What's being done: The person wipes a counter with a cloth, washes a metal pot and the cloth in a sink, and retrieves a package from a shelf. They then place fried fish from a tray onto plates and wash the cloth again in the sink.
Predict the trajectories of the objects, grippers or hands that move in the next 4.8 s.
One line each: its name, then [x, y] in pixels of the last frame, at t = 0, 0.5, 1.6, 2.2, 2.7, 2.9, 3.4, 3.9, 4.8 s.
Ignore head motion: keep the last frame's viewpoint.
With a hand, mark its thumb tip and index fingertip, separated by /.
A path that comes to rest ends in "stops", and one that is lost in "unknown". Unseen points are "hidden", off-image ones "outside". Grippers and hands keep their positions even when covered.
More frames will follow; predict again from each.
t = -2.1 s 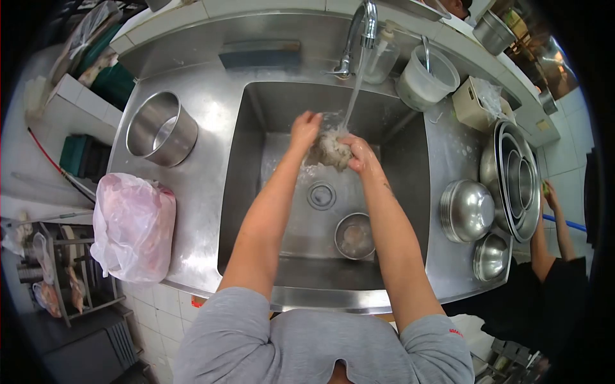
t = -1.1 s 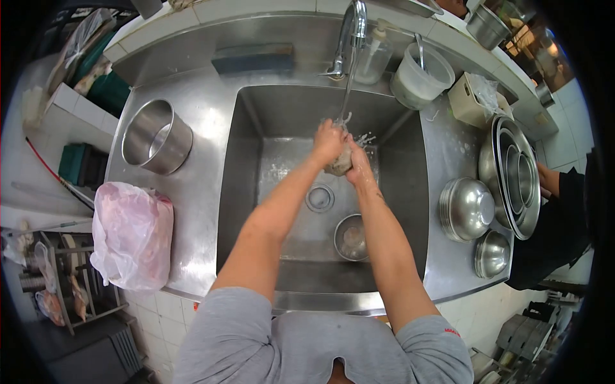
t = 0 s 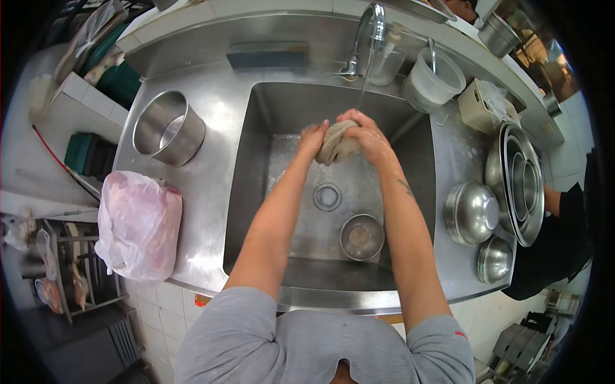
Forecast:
beige cleaning cloth: [337, 142] [355, 155] [359, 150] [345, 133] [351, 163] [357, 156] [338, 150] [335, 132] [345, 167]
left hand: [325, 123]/[325, 127] [357, 134]/[356, 127] [357, 136]/[355, 126] [335, 119]/[343, 120] [363, 119]/[358, 120] [370, 113]/[367, 110] [343, 117]/[335, 116] [328, 128]/[335, 135] [362, 123]/[362, 124]
right hand: [348, 134]/[343, 124] [357, 139]/[352, 134] [365, 132]/[355, 133] [352, 111]/[340, 109] [359, 135]/[345, 139] [371, 131]/[353, 130] [338, 127]/[334, 130] [347, 124]/[340, 115] [343, 138]/[344, 130]

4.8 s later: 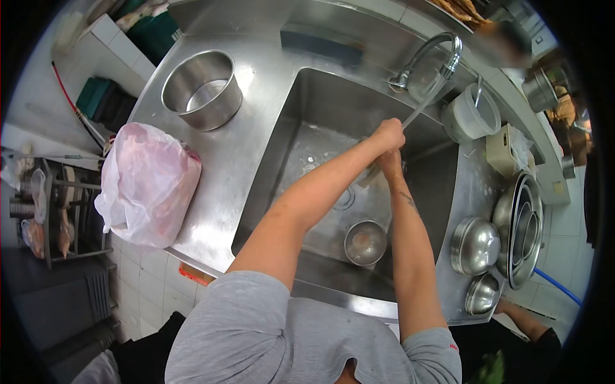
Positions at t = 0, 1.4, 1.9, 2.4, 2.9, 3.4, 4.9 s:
beige cleaning cloth: [372, 173] [377, 172] [368, 170] [373, 168] [372, 165] [370, 155] [302, 207]
left hand: [399, 136]/[398, 137] [389, 140]/[385, 136] [401, 143]/[402, 148] [400, 138]/[403, 143] [402, 139]/[404, 135] [406, 94]/[410, 78] [312, 212]/[309, 211]
right hand: [377, 145]/[379, 137] [386, 152]/[379, 149] [376, 144]/[381, 134] [381, 140]/[380, 132] [370, 143]/[377, 127] [373, 146]/[379, 141] [281, 186]/[275, 181]

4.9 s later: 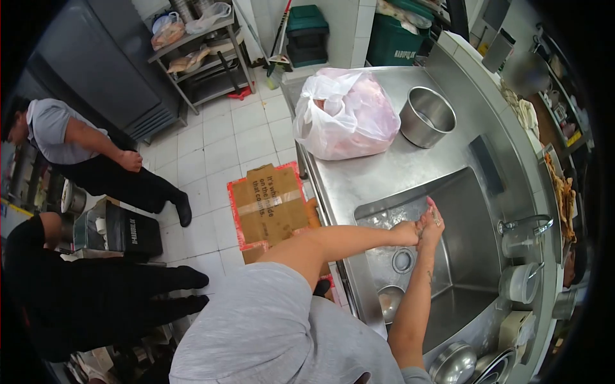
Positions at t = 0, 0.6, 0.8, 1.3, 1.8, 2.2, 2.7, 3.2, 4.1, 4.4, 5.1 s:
beige cleaning cloth: [420, 230] [422, 209] [425, 195] [424, 112] [410, 40] [243, 45] [269, 73] [205, 67] [202, 62] [198, 69] [202, 68]
left hand: [418, 241]/[413, 239] [429, 218]/[438, 220] [421, 214]/[424, 213] [428, 166]/[421, 169] [416, 56]/[407, 36] [225, 49]/[233, 47] [177, 133]/[175, 137] [184, 64]/[182, 69] [185, 62]/[187, 60] [187, 69]/[188, 69] [192, 57]/[193, 56]
right hand: [430, 207]/[427, 202] [470, 163]/[453, 183] [455, 156]/[442, 177] [458, 138]/[445, 148] [420, 7]/[413, 16] [255, 33]/[256, 31] [273, 57]/[274, 60] [203, 59]/[204, 60] [202, 55]/[208, 49] [199, 61]/[205, 59] [205, 61]/[207, 61]

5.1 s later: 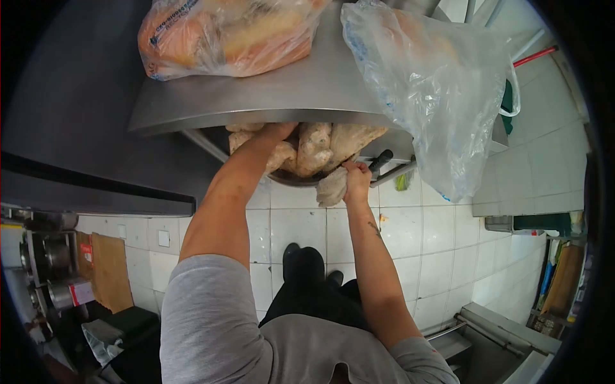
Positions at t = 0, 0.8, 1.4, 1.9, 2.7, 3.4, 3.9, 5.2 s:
beige cleaning cloth: [332, 187] [336, 192] [337, 193] [330, 194] hidden hidden [451, 320] hidden
noodle package with pink ribbon: hidden hidden hidden hidden [268, 157] [396, 290] [453, 343] hidden
metal bowl of bagged food: [307, 153] [303, 152] [299, 149] [308, 150] [323, 146] [362, 138] hidden hidden
left hand: [301, 115]/[301, 106] [236, 118]/[233, 117] [243, 113]/[242, 113] [267, 89]/[266, 94] [293, 209]/[289, 211] [403, 275]/[408, 226] [449, 338]/[455, 320] unknown
right hand: [345, 163]/[350, 164] [348, 167]/[352, 167] [350, 167]/[355, 170] [343, 169]/[349, 160] [285, 149]/[279, 144] [373, 230]/[359, 226] [470, 306]/[463, 302] unknown

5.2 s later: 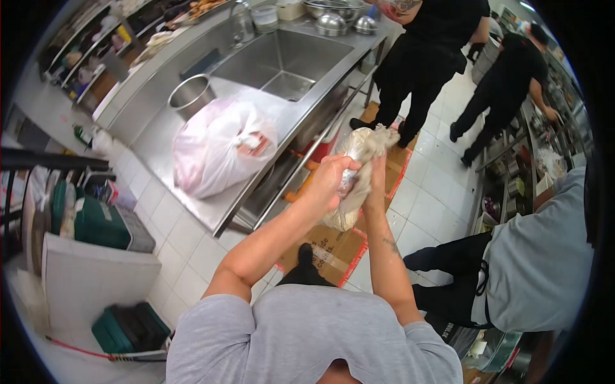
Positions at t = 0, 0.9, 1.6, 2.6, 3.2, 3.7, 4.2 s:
beige cleaning cloth: [383, 139] [422, 114] [433, 87] [388, 60] [441, 56] [467, 66] [492, 97]
noodle package with pink ribbon: [350, 180] [393, 118] [402, 54] [374, 36] stops
left hand: [355, 163]/[359, 164] [411, 101]/[412, 102] [402, 18]/[399, 15] [391, 41]/[390, 38] [419, 36]/[414, 33] [466, 62]/[463, 64] [485, 90]/[483, 91]
right hand: [375, 157]/[377, 140] [417, 95]/[409, 91] [432, 69]/[425, 64] [386, 43]/[378, 48] [445, 53]/[440, 51] [472, 62]/[469, 63] [498, 99]/[497, 99]

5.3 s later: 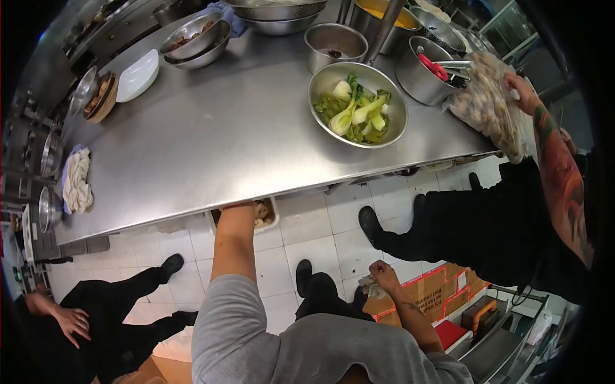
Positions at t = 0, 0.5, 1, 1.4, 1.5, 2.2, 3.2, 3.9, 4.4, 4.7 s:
beige cleaning cloth: [371, 285] [372, 281] [396, 302] [443, 349] [452, 357] [503, 358] [526, 343] [529, 335] outside outside
white square plate: hidden hidden [338, 247] [454, 318] [468, 333] [509, 343] [531, 338] stops
left hand: [243, 179]/[242, 176] [239, 185]/[238, 182] [329, 275]/[332, 273] [447, 339]/[450, 339] [465, 349]/[470, 349] [526, 330]/[521, 330] [537, 328]/[539, 326] [534, 342]/[535, 339] unknown
right hand: [372, 268]/[373, 269] [372, 264]/[373, 265] [404, 282]/[399, 279] [459, 335]/[454, 326] [464, 349]/[463, 341] [507, 358]/[507, 354] [527, 345]/[526, 344] [530, 340]/[529, 337] outside unknown

